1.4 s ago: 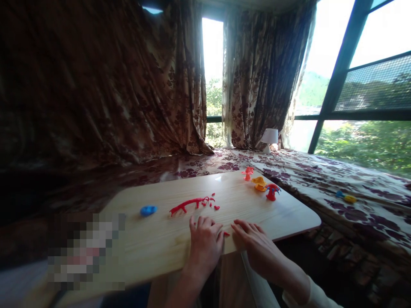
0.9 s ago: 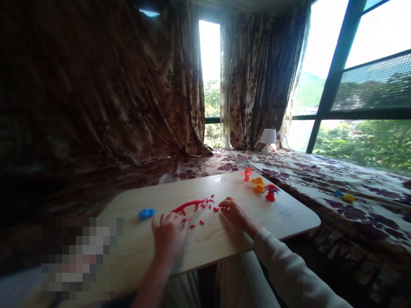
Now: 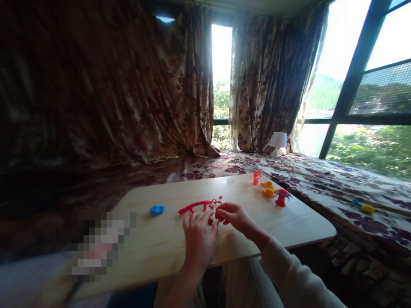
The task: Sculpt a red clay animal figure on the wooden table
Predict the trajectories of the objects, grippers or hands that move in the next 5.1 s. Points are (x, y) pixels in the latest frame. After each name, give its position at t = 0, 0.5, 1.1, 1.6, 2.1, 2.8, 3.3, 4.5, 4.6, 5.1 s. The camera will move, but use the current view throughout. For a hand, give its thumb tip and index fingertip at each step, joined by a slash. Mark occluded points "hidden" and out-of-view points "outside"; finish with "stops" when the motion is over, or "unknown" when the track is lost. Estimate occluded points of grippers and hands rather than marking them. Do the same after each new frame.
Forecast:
small red clay piece: (215, 216) (210, 220) (215, 224) (231, 224) (231, 227) (230, 224) (229, 221) hidden hidden hidden
left hand: (214, 221)/(215, 212) (207, 221)/(210, 222) (214, 226)/(217, 226) (193, 233)/(196, 234) (187, 236)/(190, 239) (187, 237)/(190, 239) (187, 237)/(190, 239) stops
right hand: (215, 209)/(214, 214) (214, 212)/(214, 218) (217, 223)/(213, 228) (230, 223)/(226, 224) (229, 224)/(228, 230) (230, 221)/(226, 223) (229, 223)/(226, 224) (245, 253)/(228, 240) (248, 254)/(230, 238) (257, 252)/(234, 233)

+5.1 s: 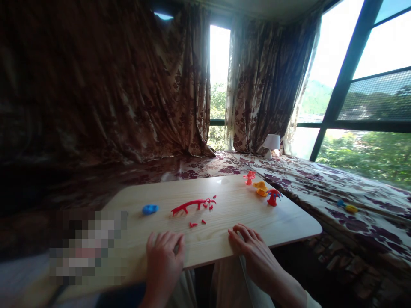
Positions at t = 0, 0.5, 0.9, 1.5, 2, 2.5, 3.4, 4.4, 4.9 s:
small red clay piece: (211, 207) (211, 207) (211, 207) (211, 207) (211, 207) (211, 207) (210, 208) (208, 216) (215, 211)
left hand: (182, 238)/(185, 239) (182, 237)/(185, 239) (183, 237)/(186, 238) (182, 238)/(185, 238) (183, 237)/(186, 238) (182, 237)/(185, 238) (182, 238)/(187, 239) (204, 218)/(208, 217) (206, 220)/(208, 221)
right hand: (249, 249)/(227, 231) (247, 254)/(226, 236) (251, 254)/(230, 237) (243, 257)/(229, 242) (245, 261)/(229, 244) (242, 236)/(232, 234) (212, 205)/(212, 200) (217, 216)/(212, 219) (219, 215)/(212, 215)

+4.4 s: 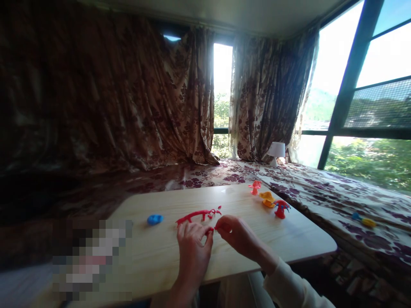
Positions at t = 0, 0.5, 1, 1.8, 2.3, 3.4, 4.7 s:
small red clay piece: (214, 228) (221, 223) (226, 241) (235, 253) (240, 261) hidden (218, 232)
left hand: (209, 230)/(213, 230) (211, 233)/(214, 234) (203, 243)/(208, 238) (180, 256)/(184, 254) stops
right hand: (222, 228)/(217, 232) (224, 227)/(217, 227) (229, 243)/(224, 245) (260, 271)/(236, 255) (259, 273)/(236, 258) (241, 251)/(239, 253) unknown

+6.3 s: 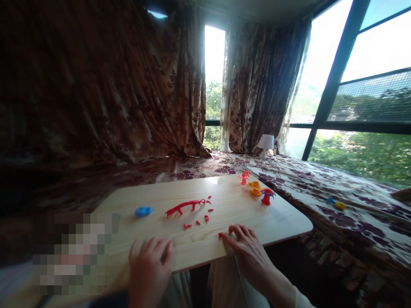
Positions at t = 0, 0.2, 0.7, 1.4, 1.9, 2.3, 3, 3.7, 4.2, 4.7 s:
small red clay piece: (221, 234) (219, 232) (209, 234) (203, 237) (211, 230) (217, 223) (219, 226) (219, 225) (221, 224) hidden
left hand: (170, 245)/(172, 245) (170, 245)/(172, 245) (181, 241)/(185, 236) (200, 241)/(203, 239) (194, 240)/(198, 239) (192, 241)/(196, 240) (189, 239)/(193, 239) (183, 238)/(187, 236) (174, 236)/(177, 236) (170, 239)/(173, 238)
right hand: (233, 243)/(218, 235) (229, 239)/(219, 237) (213, 233)/(211, 240) (207, 239)/(202, 245) (214, 230)/(209, 233) (218, 226)/(212, 225) (219, 226)/(217, 224) (218, 222)/(219, 233) (221, 223)/(219, 228) (229, 242)/(217, 238)

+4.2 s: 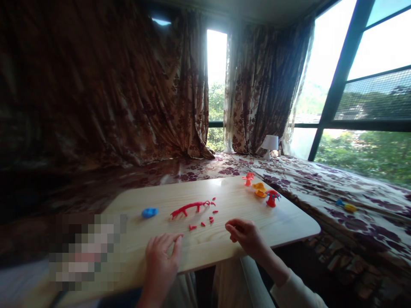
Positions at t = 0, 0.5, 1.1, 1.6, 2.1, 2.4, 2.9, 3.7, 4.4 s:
small red clay piece: (227, 226) hidden hidden hidden hidden hidden (238, 248) (223, 231) (224, 231)
right hand: (226, 225)/(224, 230) (235, 244)/(223, 240) (245, 268)/(221, 242) (242, 261)/(223, 234) (251, 270)/(224, 232) (253, 257)/(232, 227) (241, 227)/(232, 223) (226, 231)/(220, 234) (229, 237)/(226, 240)

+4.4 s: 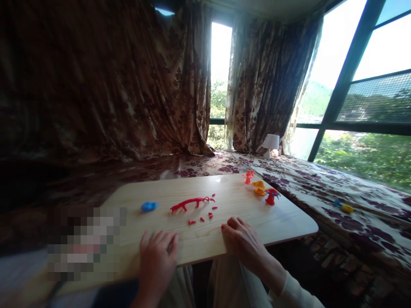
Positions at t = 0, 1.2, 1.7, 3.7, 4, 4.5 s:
small red clay piece: (223, 227) (222, 227) (221, 223) (210, 214) stops
right hand: (227, 233)/(224, 236) (232, 236)/(222, 231) (222, 223)/(220, 227) (228, 210)/(225, 208) stops

